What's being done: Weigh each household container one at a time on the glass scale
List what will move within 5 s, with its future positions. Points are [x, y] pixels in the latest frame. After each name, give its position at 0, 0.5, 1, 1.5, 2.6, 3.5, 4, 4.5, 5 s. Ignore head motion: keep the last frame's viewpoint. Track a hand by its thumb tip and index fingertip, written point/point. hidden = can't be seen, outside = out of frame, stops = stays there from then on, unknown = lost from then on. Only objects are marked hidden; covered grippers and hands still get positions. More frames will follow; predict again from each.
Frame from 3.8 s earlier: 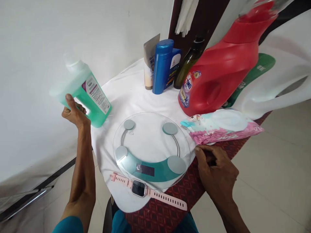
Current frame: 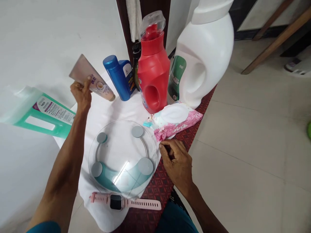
beige conditioner tube: hidden [84, 135] [88, 142] [90, 137] [49, 120] [81, 121] [84, 120] [75, 107] [64, 92]

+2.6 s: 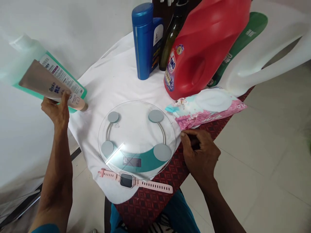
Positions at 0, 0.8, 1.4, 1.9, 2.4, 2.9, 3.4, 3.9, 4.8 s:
beige conditioner tube: [52, 85] [90, 94] [93, 94] [83, 76] [70, 51] [73, 48] [70, 53] stops
blue shampoo bottle: [146, 41] [146, 41] [146, 41] [146, 41] [146, 41] [146, 41] [146, 41] [145, 41] [118, 93]
left hand: [70, 93]/[63, 92] [87, 89]/[74, 76] [102, 94]/[89, 86] unknown
right hand: [182, 133]/[181, 134] [183, 133]/[182, 133] [182, 133]/[181, 134] [181, 133]/[180, 134] [183, 132]/[182, 133] [184, 132]/[182, 133] [183, 132]/[182, 134] [175, 137]/[175, 144] [181, 135]/[180, 143]

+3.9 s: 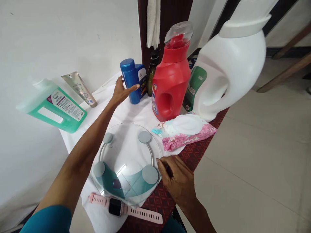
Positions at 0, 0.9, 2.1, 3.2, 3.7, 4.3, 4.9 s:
blue shampoo bottle: [133, 80] [103, 125] [104, 145] [58, 138] [60, 127] [65, 114] [66, 114]
left hand: [139, 86]/[127, 75] [109, 120]/[102, 119] [87, 155]/[95, 131] [68, 143]/[58, 141] [72, 127]/[61, 130] [74, 118]/[63, 116] [74, 119]/[47, 113]
right hand: [159, 158]/[159, 166] [165, 156]/[166, 164] [163, 156]/[165, 163] stops

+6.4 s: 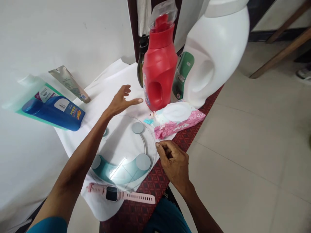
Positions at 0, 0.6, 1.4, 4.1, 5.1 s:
red detergent jug: [159, 65] [160, 65] [144, 73] hidden hidden
left hand: [142, 100]/[131, 88] [159, 81]/[150, 81] [144, 75]/[133, 94] unknown

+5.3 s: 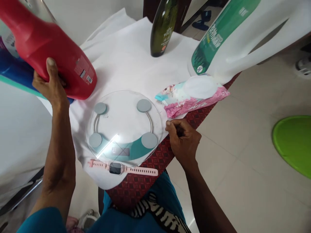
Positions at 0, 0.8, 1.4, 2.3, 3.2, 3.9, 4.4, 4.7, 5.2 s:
red detergent jug: [53, 53] [58, 63] stops
round glass scale: [124, 127] [122, 126] [123, 126] [123, 109] [121, 114] [120, 119] stops
pink and white wipes pack: [193, 96] [193, 96] [193, 96] [193, 96] [175, 97] [192, 89] [118, 113] [119, 114] [121, 114]
left hand: [55, 67]/[51, 73] [92, 141]/[93, 146] [87, 131]/[86, 138] unknown
right hand: [168, 121]/[168, 128] [154, 131]/[160, 132] [154, 127]/[158, 131] [159, 121]/[156, 120] [167, 107]/[175, 82] [178, 103]/[199, 79] [106, 121]/[111, 103] [112, 119]/[113, 89] [142, 106]/[152, 85]

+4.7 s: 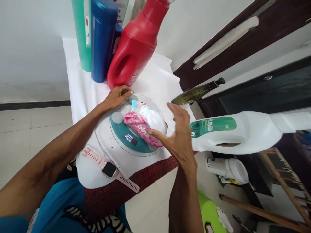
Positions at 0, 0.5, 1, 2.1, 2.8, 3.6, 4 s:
pink and white wipes pack: [145, 123] [146, 124] [145, 118] [156, 65] [147, 73] stops
dark olive pump bottle: [194, 94] [194, 94] [194, 94] [194, 94] [196, 92] [201, 98] [178, 107]
right hand: [151, 127]/[164, 107] [177, 134]/[185, 125] [140, 129]/[157, 109] [150, 65]/[160, 67] [184, 88]/[208, 89] [197, 87]/[210, 87] [169, 102]/[177, 93]

